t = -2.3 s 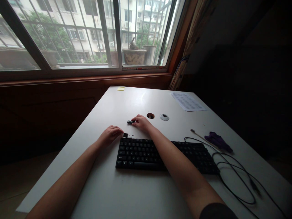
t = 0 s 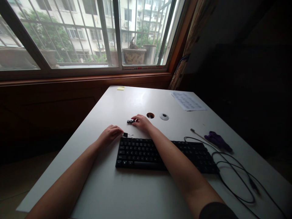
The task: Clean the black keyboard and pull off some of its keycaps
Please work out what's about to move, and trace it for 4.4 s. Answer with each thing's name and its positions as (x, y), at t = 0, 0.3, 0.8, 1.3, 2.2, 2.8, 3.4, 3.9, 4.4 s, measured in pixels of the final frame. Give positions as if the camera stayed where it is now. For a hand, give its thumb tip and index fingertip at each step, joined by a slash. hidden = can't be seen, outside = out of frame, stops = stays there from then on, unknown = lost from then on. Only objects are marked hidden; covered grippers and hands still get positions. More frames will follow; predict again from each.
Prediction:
wire keycap puller with black handle: (126, 134) (126, 134) (126, 134) (126, 134) (139, 140) (141, 135) (142, 136) (144, 136) (144, 137)
left hand: (122, 133)/(124, 133) (122, 133)/(124, 133) (122, 133)/(124, 133) (122, 133)/(124, 133) (132, 142)/(136, 139) (130, 139)/(133, 138) (130, 139)/(133, 139) (130, 140)/(133, 138) (132, 145)/(138, 142)
right hand: (133, 124)/(131, 120) (133, 124)/(131, 120) (133, 124)/(131, 120) (134, 118)/(133, 113) (143, 136)/(140, 137) (142, 131)/(141, 134) (143, 133)/(142, 135) (146, 132)/(145, 135) (146, 132)/(145, 135)

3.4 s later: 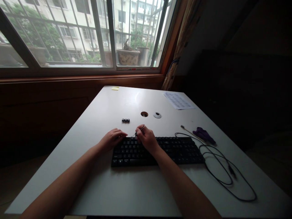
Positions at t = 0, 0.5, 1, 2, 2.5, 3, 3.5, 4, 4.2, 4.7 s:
wire keycap puller with black handle: (136, 133) (139, 133) (138, 134) (141, 131) (143, 129) (144, 129) (142, 129) (141, 130) (141, 131) (142, 133)
black keycap: hidden hidden (130, 140) (122, 134) (120, 131) (121, 130) (121, 130) (121, 129) (122, 129) (124, 131)
left hand: (125, 137)/(128, 136) (125, 137)/(129, 135) (127, 142)/(133, 139) (125, 138)/(125, 133) (123, 133)/(123, 130) (123, 133)/(124, 129) (123, 133)/(122, 129) (122, 132)/(123, 128) (123, 133)/(124, 127) (123, 134)/(124, 126)
right hand: (137, 130)/(137, 132) (140, 129)/(140, 132) (141, 129)/(140, 132) (145, 125)/(143, 129) (148, 125)/(145, 127) (147, 125)/(145, 127) (146, 127)/(142, 129) (144, 127)/(141, 130) (143, 127)/(140, 131) (139, 131)/(136, 133)

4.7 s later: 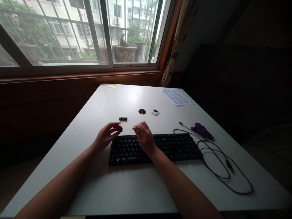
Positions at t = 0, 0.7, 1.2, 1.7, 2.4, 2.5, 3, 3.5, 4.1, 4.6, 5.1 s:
wire keycap puller with black handle: (139, 131) hidden hidden hidden hidden hidden hidden hidden hidden hidden (146, 126)
black keycap: (121, 130) (125, 134) (125, 134) (131, 122) (130, 118) stops
left hand: (120, 133)/(120, 124) (122, 137)/(123, 130) (123, 138)/(124, 129) (120, 135)/(122, 135) stops
right hand: (136, 129)/(133, 131) (128, 136)/(126, 133) (128, 136)/(126, 133) (136, 124)/(134, 122) (132, 120)/(132, 118) (132, 119)/(132, 117) (130, 120)/(130, 117) (130, 119)/(129, 117) (130, 120)/(129, 118) (132, 117)/(132, 112) (147, 114)/(144, 125)

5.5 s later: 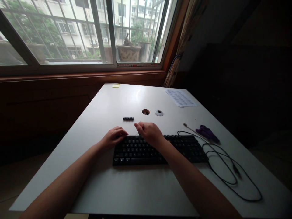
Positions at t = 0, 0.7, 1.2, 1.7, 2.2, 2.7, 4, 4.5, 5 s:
wire keycap puller with black handle: (141, 133) (145, 131) (147, 131) (144, 134) (146, 131) stops
black keycap: hidden (137, 137) (137, 136) (132, 140) (128, 134) (130, 136) (125, 130) (125, 127) (124, 127)
left hand: (124, 136)/(128, 136) (125, 136)/(128, 136) (126, 137)/(128, 135) (132, 142)/(133, 136) (130, 137)/(130, 133) (130, 140)/(128, 135) (125, 131)/(125, 129) (124, 130)/(121, 129) (124, 129)/(122, 128)
right hand: (135, 125)/(139, 132) (143, 124)/(142, 131) (146, 123)/(144, 130) (145, 126)/(141, 132) (147, 123)/(143, 130) stops

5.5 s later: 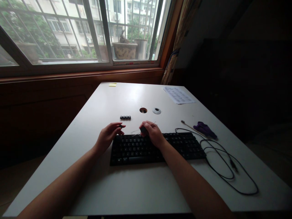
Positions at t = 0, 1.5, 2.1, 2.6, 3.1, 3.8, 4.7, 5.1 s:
wire keycap puller with black handle: (143, 130) (143, 130) (143, 130) (142, 130) (146, 130) (142, 136) (140, 139) (140, 139)
black keycap: (121, 126) (119, 127) (121, 128) (122, 128) (123, 130) (125, 132) (128, 135) (128, 135)
left hand: (121, 129)/(122, 124) (119, 128)/(119, 126) (122, 130)/(123, 126) (124, 131)/(124, 126) (124, 132)/(124, 128) (125, 135)/(124, 131) (127, 138)/(125, 137) (127, 139)/(126, 138)
right hand: (144, 122)/(140, 129) (143, 122)/(140, 129) (145, 121)/(140, 129) (144, 122)/(139, 129) (141, 125)/(137, 129) (134, 133)/(132, 133) (131, 138)/(130, 136) (131, 138)/(130, 136)

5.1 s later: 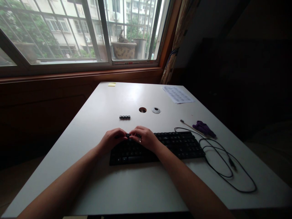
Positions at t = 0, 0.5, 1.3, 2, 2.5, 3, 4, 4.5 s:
wire keycap puller with black handle: (140, 139) (139, 139) (140, 139) (140, 139) (140, 138) (140, 138) (144, 132) hidden
black keycap: (128, 135) (128, 135) (129, 134) (129, 134) (129, 133) (130, 133) (133, 128) (135, 118)
left hand: (127, 138)/(125, 137) (126, 138)/(125, 137) (122, 134)/(122, 136) (122, 134)/(122, 136) (122, 135)/(122, 136) (122, 134)/(122, 136) (123, 136)/(125, 137) (124, 136)/(126, 137)
right hand: (131, 137)/(130, 135) (131, 138)/(130, 135) (132, 136)/(131, 135) (132, 136)/(131, 135) (132, 136)/(131, 135) (132, 136)/(132, 134) (135, 130)/(135, 128) (137, 120)/(136, 118)

